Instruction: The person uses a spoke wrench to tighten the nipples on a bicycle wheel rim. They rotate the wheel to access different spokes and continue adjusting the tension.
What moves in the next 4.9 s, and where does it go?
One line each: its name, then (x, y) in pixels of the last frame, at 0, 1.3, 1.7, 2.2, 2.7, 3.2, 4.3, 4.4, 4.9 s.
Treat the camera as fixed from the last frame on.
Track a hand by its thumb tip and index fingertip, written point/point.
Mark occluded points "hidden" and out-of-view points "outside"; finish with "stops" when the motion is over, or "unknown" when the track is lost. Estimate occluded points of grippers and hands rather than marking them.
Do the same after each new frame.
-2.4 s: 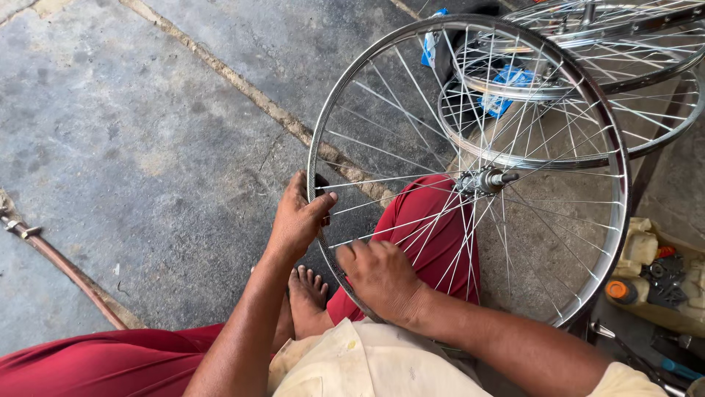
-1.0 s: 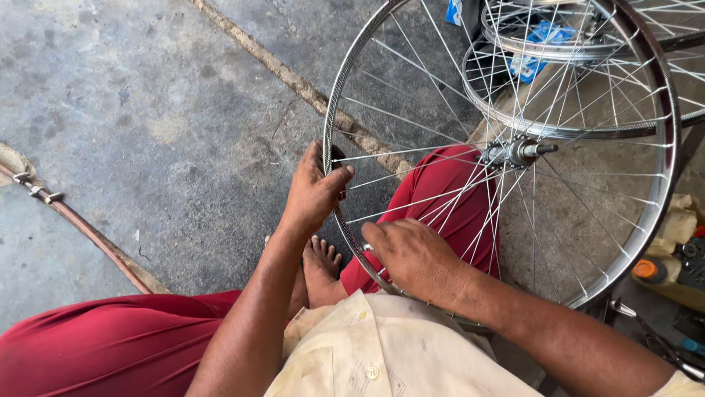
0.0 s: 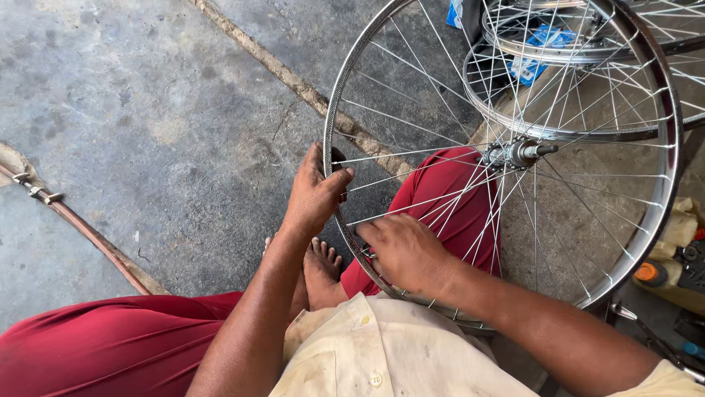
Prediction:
chrome spoked bicycle wheel: (504, 154) (567, 158) (598, 118) (653, 182) (691, 141) outside (690, 131) (685, 134) (627, 153)
round metal spoke wrench: (369, 253) (437, 250) (476, 200) (513, 261) (538, 231) (584, 191) (540, 223) (538, 223) (492, 269)
left hand: (352, 170)/(340, 158) (414, 173)/(400, 162) (451, 135)/(436, 125) (513, 191)/(496, 180) (542, 154)/(525, 143) (579, 115)/(561, 105) (536, 146)/(520, 134) (531, 148)/(515, 136) (473, 152)/(447, 148)
right hand: (374, 253)/(363, 230) (437, 255)/(426, 227) (484, 214)/(482, 201) (519, 269)/(514, 250) (543, 226)/(544, 217) (590, 192)/(585, 177) (552, 229)/(536, 209) (548, 232)/(532, 208) (506, 268)/(500, 258)

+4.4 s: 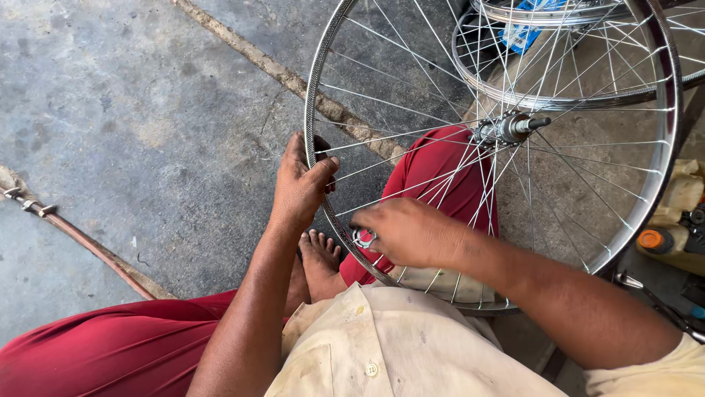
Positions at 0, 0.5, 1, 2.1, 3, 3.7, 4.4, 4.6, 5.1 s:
chrome spoked bicycle wheel: (496, 131) (403, 163) (308, 191) (334, 173) (348, 178) (367, 157) (365, 146) (364, 142) (368, 157)
round metal spoke wrench: (365, 237) (298, 295) (230, 280) (249, 260) hidden (269, 252) (277, 247) (274, 243) (284, 232)
left hand: (339, 157)/(326, 142) (248, 170)/(240, 164) (180, 192)/(174, 180) (221, 175)/(210, 165) (226, 185)/(214, 174) (243, 168)/(231, 159) (244, 159)/(233, 151) (243, 155)/(230, 148) (246, 164)/(244, 165)
right hand: (374, 247)/(359, 220) (313, 292)/(305, 282) (233, 282)/(230, 268) (256, 277)/(253, 249) (254, 279)/(239, 268) (278, 262)/(270, 240) (287, 241)/(280, 229) (279, 250)/(272, 227) (277, 259)/(270, 251)

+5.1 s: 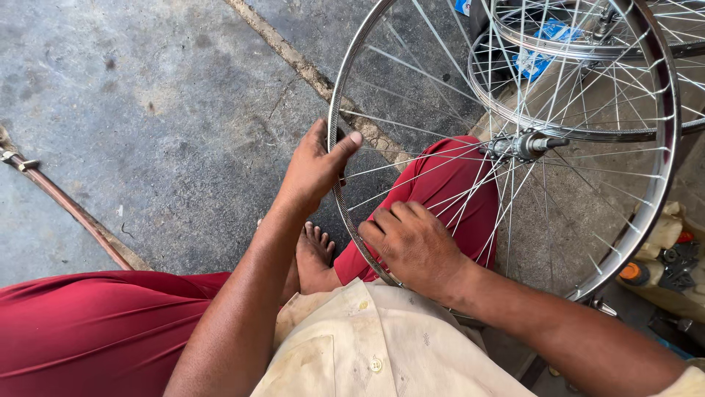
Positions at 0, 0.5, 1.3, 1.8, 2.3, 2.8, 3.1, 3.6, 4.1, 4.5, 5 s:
chrome spoked bicycle wheel: (508, 147) (523, 155) (544, 147) (553, 147) (544, 159) (539, 153) (536, 159) (508, 174) (496, 176) (482, 182) (483, 185)
round metal spoke wrench: (386, 214) (397, 205) (374, 227) (379, 224) (370, 234) (377, 256) (382, 269) (383, 229) (333, 258) (320, 263) (317, 271)
left hand: (363, 133)/(350, 136) (382, 149)/(366, 153) (378, 147)/(365, 152) (375, 148)/(362, 149) (372, 158)/(360, 160) (371, 156)/(357, 157) (368, 149)/(356, 151) (343, 163)/(327, 162) (333, 165)/(319, 159) (322, 167)/(306, 162) (319, 171)/(305, 165)
right hand: (377, 241)/(371, 232) (406, 214)/(401, 201) (378, 227)/(377, 207) (389, 242)/(383, 221) (373, 252)/(363, 215) (375, 235)/(369, 222) (396, 276)/(387, 263) (391, 253)/(373, 231) (344, 269)/(342, 249) (331, 290)/(328, 261) (325, 298)/(323, 270)

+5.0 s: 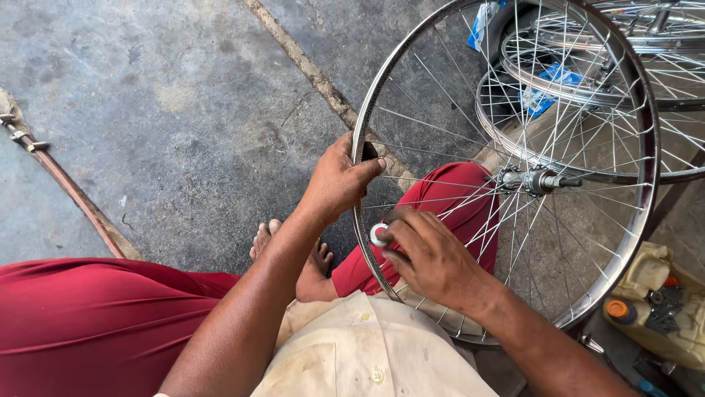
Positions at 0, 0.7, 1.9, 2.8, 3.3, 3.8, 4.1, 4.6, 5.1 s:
chrome spoked bicycle wheel: (513, 180) (526, 178) (523, 188) (525, 185) (523, 183) (533, 185) (541, 187) (544, 185) (552, 185)
round metal spoke wrench: (380, 235) (378, 236) (374, 245) (386, 241) (387, 249) (428, 243) (421, 247) (410, 256) (419, 255)
left hand: (385, 159)/(372, 154) (382, 157)/(369, 149) (382, 167)/(370, 160) (388, 168)/(377, 160) (392, 164)/(378, 159) (411, 168)/(394, 164) (418, 175)/(404, 162) stops
right hand: (383, 257)/(387, 233) (386, 250)/(388, 225) (379, 248)/(381, 235) (391, 255)/(385, 224) (393, 253)/(391, 240) (430, 261)/(429, 245) (425, 255)/(421, 242) (420, 259)/(414, 240) (423, 266)/(421, 243)

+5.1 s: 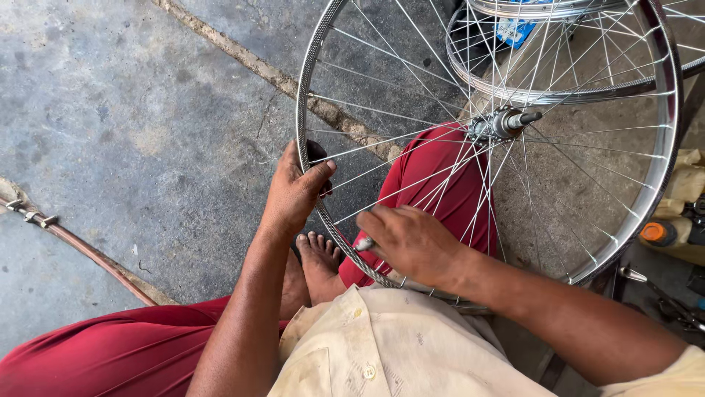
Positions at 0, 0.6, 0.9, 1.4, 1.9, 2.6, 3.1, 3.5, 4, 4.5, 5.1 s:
chrome spoked bicycle wheel: (490, 125) (489, 134) (494, 140) (500, 150) (497, 158) (495, 168) (494, 169) (493, 170) (498, 175) (511, 182) (509, 179)
round metal spoke wrench: (365, 244) (371, 251) (371, 248) (376, 266) (374, 271) (372, 278) (369, 280) (367, 282) (387, 277) (413, 271) (382, 274)
left hand: (334, 161)/(322, 152) (338, 170)/(325, 159) (339, 177)/(327, 167) (340, 186)/(326, 175) (343, 191)/(331, 179) (339, 198)/(327, 186) (338, 200)/(327, 190) (337, 203)/(326, 191) (342, 189)/(330, 181) (357, 190)/(341, 179) (360, 184)/(345, 166)
right hand: (373, 255)/(364, 231) (376, 268)/(364, 234) (383, 268)/(370, 255) (380, 277)/(357, 245) (373, 272)/(370, 265) (379, 292)/(359, 261) (383, 297)/(369, 271) (377, 291)/(360, 261) (383, 295)/(365, 277) (417, 274)/(416, 265) (391, 285)/(385, 274)

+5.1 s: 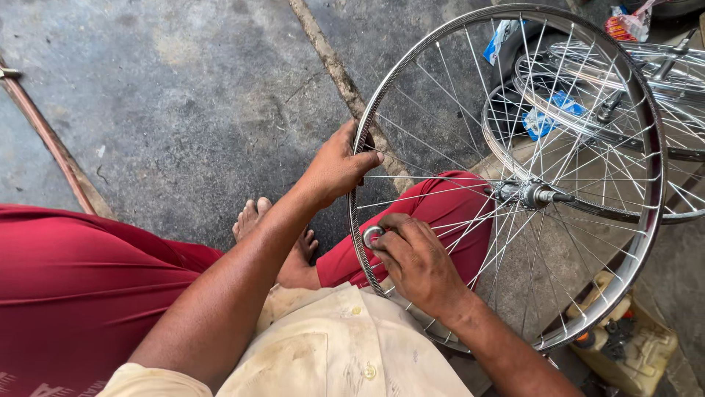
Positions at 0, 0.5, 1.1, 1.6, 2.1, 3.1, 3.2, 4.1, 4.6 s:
chrome spoked bicycle wheel: (514, 192) (514, 193) (516, 193) (516, 192) (515, 189) (526, 184) (526, 184) (533, 176) (537, 174)
left hand: (390, 150)/(378, 131) (388, 153)/(378, 133) (385, 154)/(373, 136) (382, 153)/(372, 136) (385, 149)/(373, 131) (387, 138)/(364, 134) (385, 139)/(360, 134) (387, 133)/(362, 129) (391, 130)/(364, 125)
right hand: (377, 250)/(378, 237) (377, 254)/(386, 233) (374, 250)/(379, 213) (375, 247)/(381, 212) (374, 250)/(375, 218) (375, 234)/(377, 222) (369, 232)/(368, 222) (371, 240)/(366, 210) (379, 236)/(378, 222)

